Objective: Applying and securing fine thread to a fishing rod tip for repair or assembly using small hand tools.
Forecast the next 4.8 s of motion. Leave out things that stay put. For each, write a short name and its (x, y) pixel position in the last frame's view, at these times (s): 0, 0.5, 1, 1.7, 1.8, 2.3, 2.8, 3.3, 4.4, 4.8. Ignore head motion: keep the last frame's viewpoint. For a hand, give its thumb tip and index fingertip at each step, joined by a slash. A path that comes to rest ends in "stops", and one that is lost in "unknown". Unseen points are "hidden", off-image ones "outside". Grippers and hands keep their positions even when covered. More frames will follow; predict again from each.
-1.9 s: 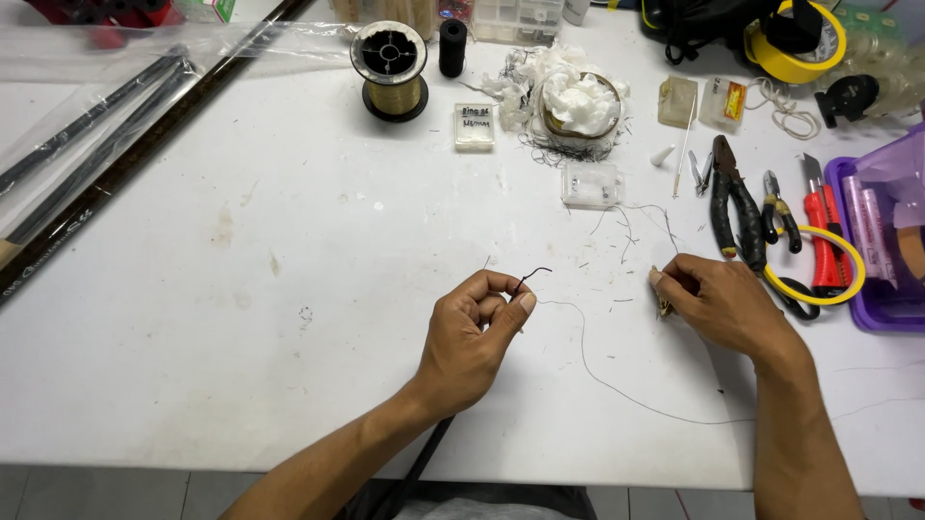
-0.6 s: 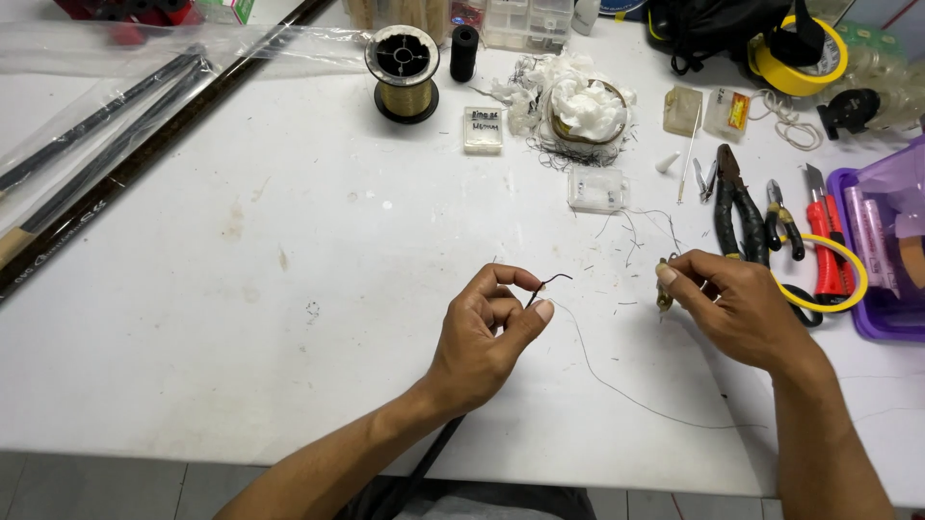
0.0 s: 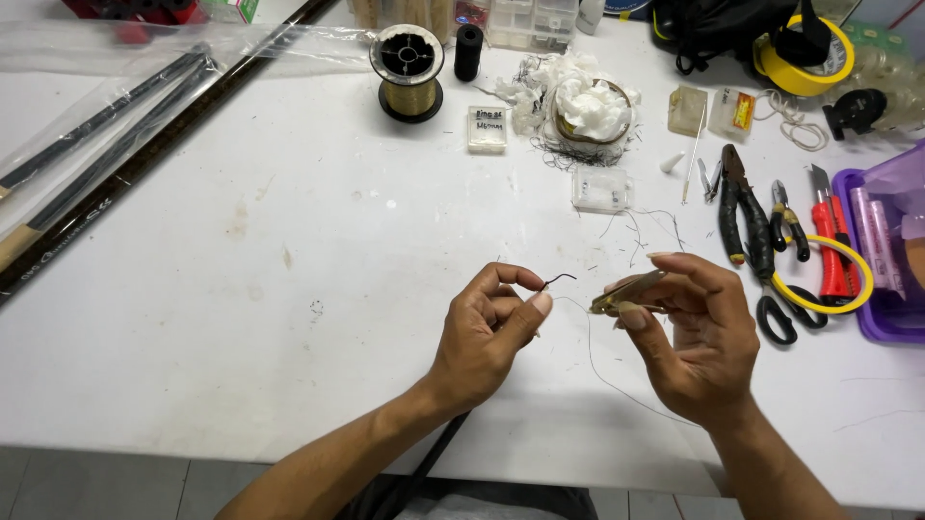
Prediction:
gold metal nail clipper: (622, 299) (586, 305) (576, 310) (571, 312) (571, 312) (570, 311) (571, 310) (677, 292) (701, 295) (701, 295)
length of fine dark thread: (614, 386) (593, 367) hidden hidden hidden hidden hidden (630, 395) hidden hidden
left hand: (545, 300)/(539, 295) (555, 313)/(554, 319) (558, 316)/(560, 322) (557, 320)/(562, 322) (557, 319)/(562, 323) (559, 319)/(562, 322) (558, 323)/(559, 320) (554, 315)/(556, 321) (506, 276)/(528, 266) (511, 272)/(530, 265)
right hand: (626, 315)/(658, 265) (591, 341)/(624, 310) (580, 347)/(615, 319) (576, 348)/(609, 322) (578, 347)/(608, 324) (578, 343)/(609, 321) (580, 337)/(603, 320) (664, 284)/(685, 294) (565, 324)/(550, 323) (535, 309)/(525, 299)

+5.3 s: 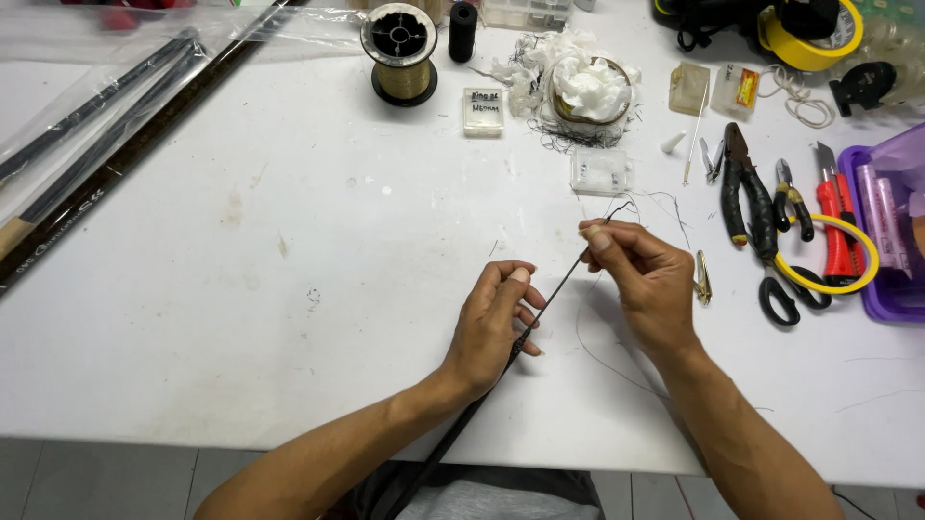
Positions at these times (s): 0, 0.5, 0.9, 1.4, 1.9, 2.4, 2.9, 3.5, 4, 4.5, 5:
black telescopic fishing rod: (471, 409) (490, 408) (479, 421) (465, 430) (465, 430) (465, 431) (467, 425) (459, 430) (442, 449) (434, 457) (437, 456)
length of fine dark thread: (600, 363) (623, 354) (638, 350) (637, 355) (637, 354) (636, 354) (640, 371) (579, 286) (572, 298) stops
left hand: (521, 272)/(535, 275) (559, 302)/(559, 301) (568, 321)/(575, 316) (560, 316)/(582, 277) (562, 319)/(583, 282) (562, 318)/(572, 272) (560, 312)/(572, 305) (559, 308)/(566, 303) (556, 312)/(562, 294) (557, 314)/(562, 284) (556, 315)/(566, 285)
right hand: (594, 236)/(585, 228) (679, 189)/(670, 183) (681, 202)/(670, 201) (617, 260)/(607, 259) (650, 235)/(640, 236) (647, 239)/(635, 240) (603, 280)/(591, 283) (609, 285)/(601, 291) (582, 309)/(583, 318) stops

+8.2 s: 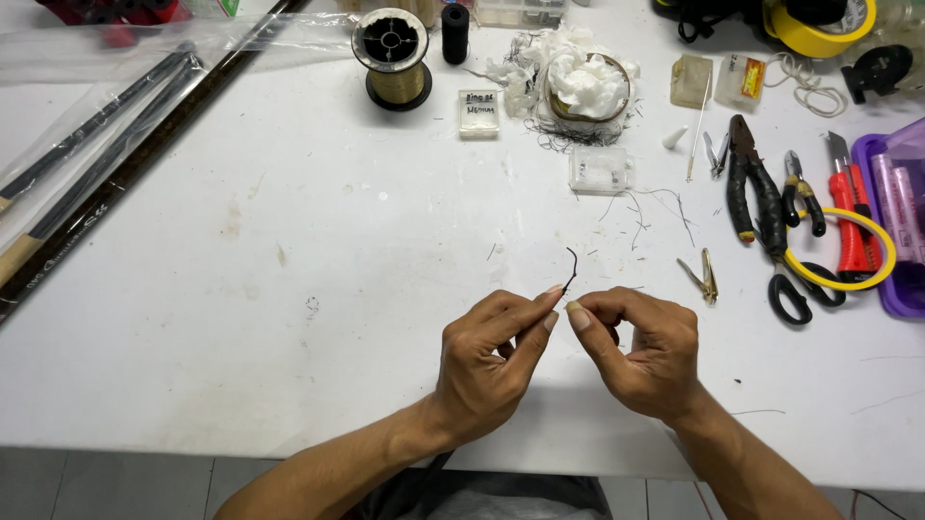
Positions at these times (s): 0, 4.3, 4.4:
length of fine dark thread: (567, 299) (647, 380) (643, 379)
right hand: (576, 311)/(573, 312) (901, 408)/(856, 386) (826, 385)/(787, 362)

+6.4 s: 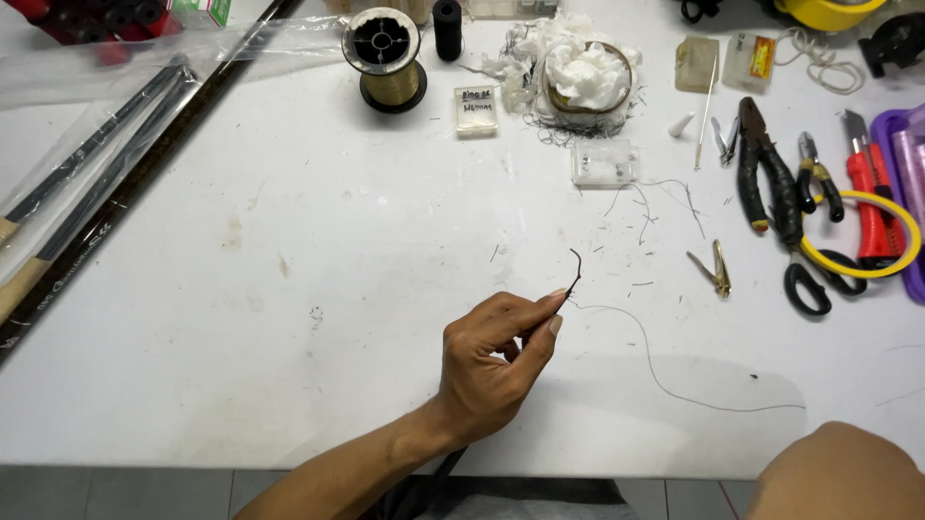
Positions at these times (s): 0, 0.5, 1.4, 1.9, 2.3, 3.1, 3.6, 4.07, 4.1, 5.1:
black telescopic fishing rod: (451, 461) (450, 462) (455, 457) (461, 452) (465, 446) (470, 452) (461, 469) (457, 476) (457, 476) (444, 482)
length of fine dark thread: (656, 380) (652, 383) (572, 309) (575, 305) (579, 305) hidden hidden hidden hidden (588, 305)
left hand: (552, 322)/(563, 295) (547, 323)/(559, 297) (552, 330)/(560, 298) (552, 331)/(564, 296) (551, 328)/(568, 302) (566, 336)/(578, 309) (569, 310)/(576, 308) (568, 295)/(577, 310) (568, 295)/(577, 309) (561, 305)/(562, 311)

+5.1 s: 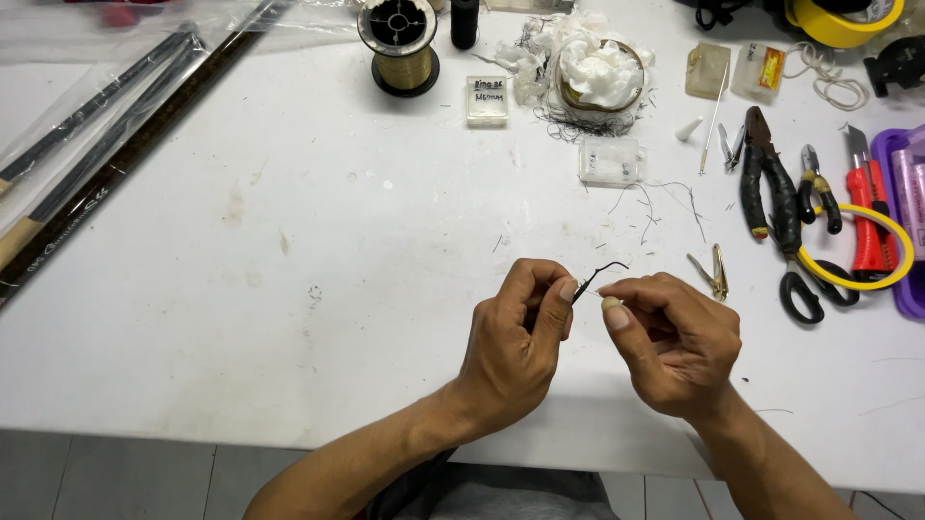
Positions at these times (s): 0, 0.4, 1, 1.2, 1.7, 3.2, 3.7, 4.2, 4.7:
black telescopic fishing rod: (442, 456) (440, 455) (442, 456) (445, 453) (451, 448) (444, 470) (458, 430) (469, 417) (475, 415)
left hand: (569, 288)/(569, 295) (572, 291)/(569, 298) (575, 295)/(574, 304) (573, 294)/(571, 302) (575, 296)/(574, 305) (575, 305)/(580, 285) (559, 293)/(565, 273) (561, 297)/(573, 279) (566, 304)/(578, 280)
right hand: (614, 303)/(608, 292) (608, 302)/(609, 301) (615, 308)/(608, 301) (611, 308)/(605, 303) (600, 311)/(594, 304) (598, 303)/(590, 299) (605, 297)/(601, 301) (608, 295)/(606, 299) (611, 298)/(610, 299)

